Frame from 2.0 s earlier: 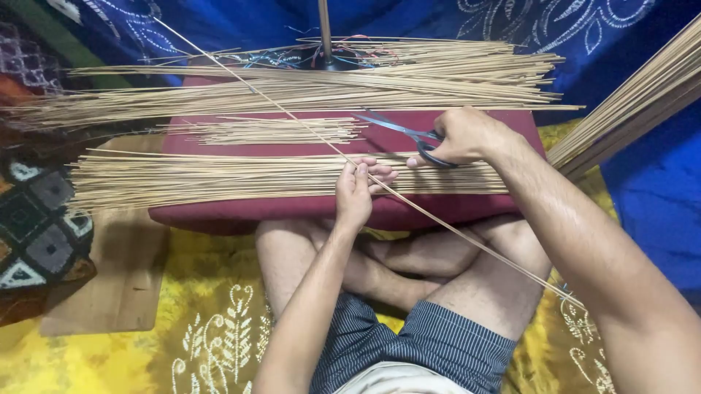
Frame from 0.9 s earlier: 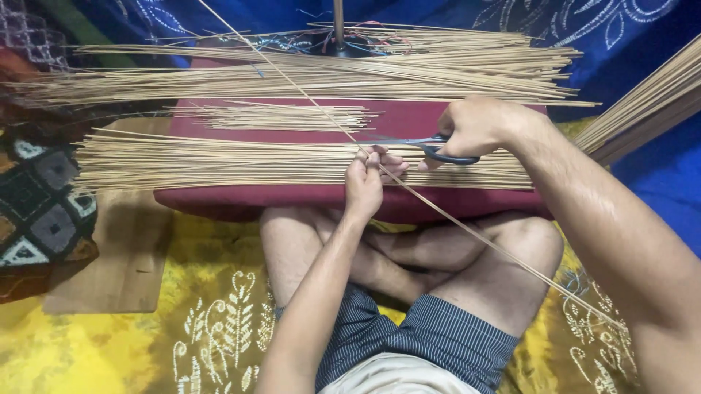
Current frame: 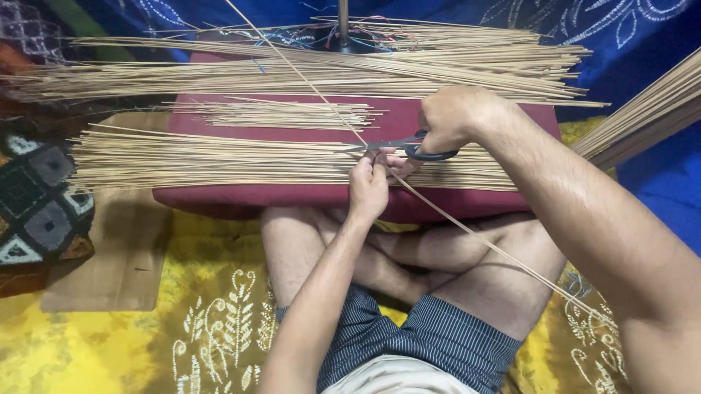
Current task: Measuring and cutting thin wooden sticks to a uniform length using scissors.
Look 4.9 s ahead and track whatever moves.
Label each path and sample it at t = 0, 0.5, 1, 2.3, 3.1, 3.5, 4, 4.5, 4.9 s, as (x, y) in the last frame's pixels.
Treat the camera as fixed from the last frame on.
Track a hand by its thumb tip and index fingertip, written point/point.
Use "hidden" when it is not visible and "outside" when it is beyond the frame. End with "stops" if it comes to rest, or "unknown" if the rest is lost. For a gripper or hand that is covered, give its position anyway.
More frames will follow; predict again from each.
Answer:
black-handled scissors: (403, 146) (404, 146) (405, 147) (440, 111) stops
thin wooden stick: (396, 178) (397, 179) (400, 180) (491, 255) (468, 216) (507, 198) (552, 184) (488, 162) (429, 166)
left hand: (379, 156)/(391, 150) (378, 157)/(394, 152) (378, 157)/(393, 155) (383, 160)/(393, 158) (348, 128)/(364, 123) (278, 121)/(290, 115) (393, 164)/(392, 161) (322, 162)/(322, 161) (390, 168)/(391, 164)
right hand: (431, 155)/(437, 146) (433, 150)/(435, 142) (424, 159)/(438, 138) (470, 127)/(471, 116) (408, 166)/(408, 180) (431, 173)/(427, 185) (419, 171)/(414, 172) (469, 164)/(462, 164) (422, 173)/(416, 169)

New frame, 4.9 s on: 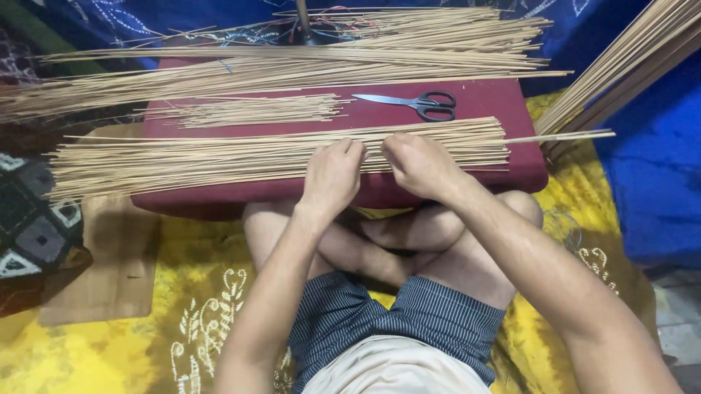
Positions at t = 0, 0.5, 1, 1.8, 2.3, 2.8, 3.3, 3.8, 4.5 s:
thin wooden stick: (400, 151) (312, 155) (289, 155) hidden hidden hidden (310, 191) (309, 190) hidden
left hand: (362, 157)/(363, 153) (310, 160)/(304, 153) (347, 149)/(347, 151) (378, 150)/(377, 144) (380, 157)/(379, 148) (371, 164)/(366, 149) (357, 178)/(347, 142) (337, 190)/(330, 166) (332, 167)/(335, 140)
right hand: (393, 158)/(388, 156) (438, 146)/(437, 144) (479, 145)/(474, 136) (506, 142)/(512, 130) (532, 156)/(534, 146) (525, 165)/(537, 146) (514, 167)/(530, 147) (514, 166)/(529, 146) (507, 163)/(524, 133)

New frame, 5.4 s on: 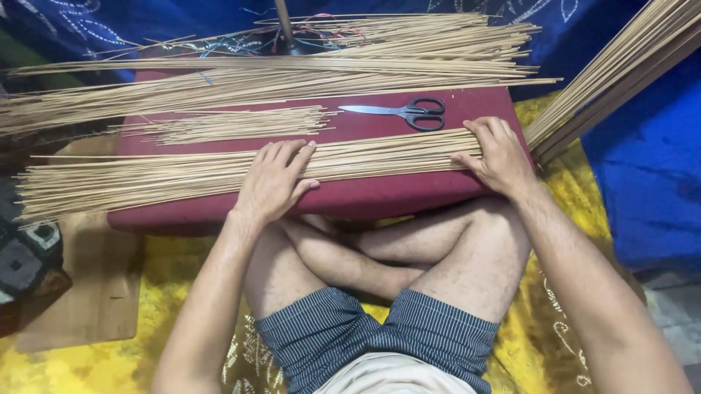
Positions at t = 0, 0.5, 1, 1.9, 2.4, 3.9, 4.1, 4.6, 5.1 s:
thin wooden stick: hidden hidden hidden hidden (222, 90) (270, 168) (270, 168) (258, 164) (259, 179)
left hand: (315, 182)/(314, 144) (309, 167)/(305, 129) (266, 108)/(272, 106) (266, 120)/(274, 113) (291, 116)/(297, 109) (355, 163)/(350, 161) (353, 162)/(348, 159) (339, 155)/(340, 150) (344, 163)/(343, 168)
right hand: (453, 157)/(464, 123) (408, 112)/(411, 98) (345, 98)/(347, 95) (346, 82)/(352, 83) (379, 95)/(381, 92) (468, 149)/(468, 145) (471, 150)/(470, 145) (478, 153)/(471, 146) (476, 139)/(495, 124)

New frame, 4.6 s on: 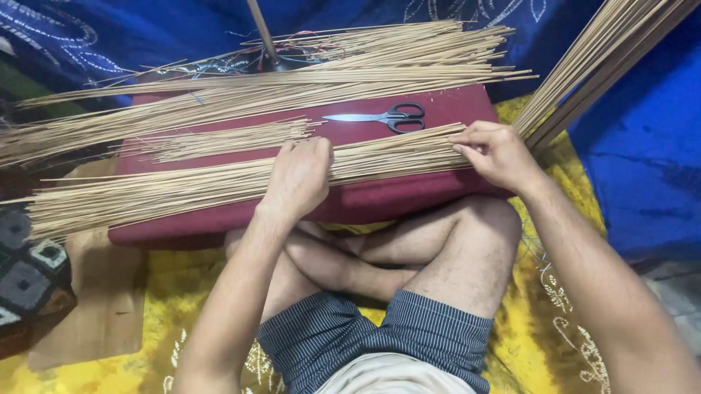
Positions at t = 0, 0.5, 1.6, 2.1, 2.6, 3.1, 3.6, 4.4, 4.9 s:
thin wooden stick: (246, 175) (248, 189) (240, 193) (264, 181) (281, 179) (321, 180) (347, 177) (416, 191) (413, 216)
left hand: (324, 162)/(325, 157) (328, 169)/(328, 174) (344, 182)/(346, 185) (309, 179)/(310, 176) (334, 181)/(330, 177) (327, 181)/(324, 180) (298, 179)/(300, 177) (287, 177)/(288, 177) (306, 173)/(309, 164)
right hand: (458, 152)/(451, 146) (456, 139)/(474, 123) (375, 179)/(369, 175) (413, 169)/(407, 167) (392, 177)/(384, 174) (365, 186)/(365, 185) (387, 184)/(389, 183) (396, 192)/(397, 192) (350, 187)/(344, 185)

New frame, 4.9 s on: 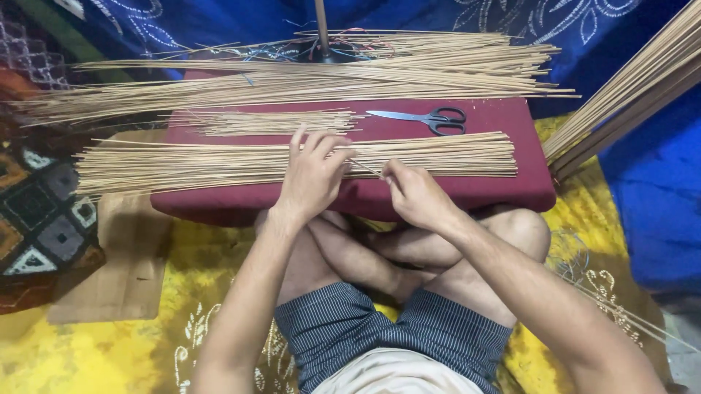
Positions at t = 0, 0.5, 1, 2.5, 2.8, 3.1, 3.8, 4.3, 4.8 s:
black-handled scissors: (425, 118) (425, 118) (420, 119) (405, 135) (386, 140) (380, 140) (385, 140) (387, 137) (420, 119)
thin wooden stick: (449, 217) (406, 194) (390, 184) (394, 188) (392, 187) (390, 186) (392, 188) (476, 254) (473, 250)
left hand: (348, 165)/(352, 155) (340, 151)/(346, 136) (349, 153)/(362, 145) (366, 158)/(378, 150) (366, 163)/(379, 151) stops
right hand: (390, 182)/(384, 180) (396, 187)/(386, 191) (437, 127)/(437, 124) (415, 157)/(439, 142) (403, 153)/(424, 140) (410, 137)/(415, 134) (404, 147)/(415, 132) (403, 154)/(419, 126) (444, 133)/(445, 116)

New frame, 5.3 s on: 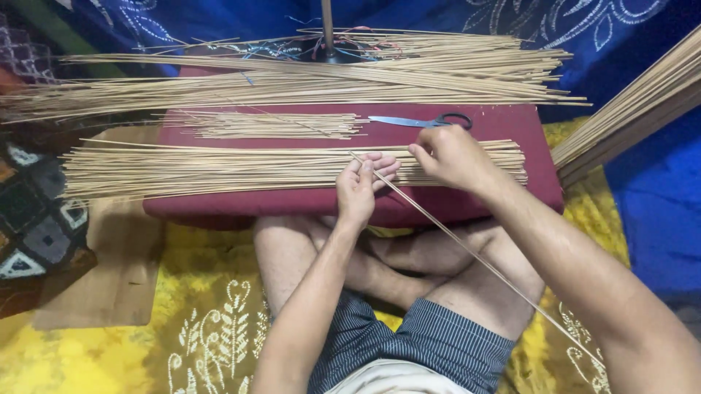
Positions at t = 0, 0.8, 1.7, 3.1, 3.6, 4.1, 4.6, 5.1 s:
thin wooden stick: (476, 256) (508, 196) (459, 169) (291, 168) hidden hidden hidden hidden
left hand: (365, 161)/(378, 154) (262, 136)/(293, 145) (334, 171)/(331, 170) (361, 166)/(358, 165) (370, 158)/(366, 158) (368, 160)/(363, 156) (373, 167)/(371, 144) (378, 175)/(368, 144)
right hand: (418, 151)/(421, 153) (425, 173)/(421, 182) (446, 171)/(442, 170) (488, 169)/(483, 164) (534, 162)/(527, 150) (522, 163)/(529, 152) (522, 162)/(537, 141) (492, 193)/(536, 156)

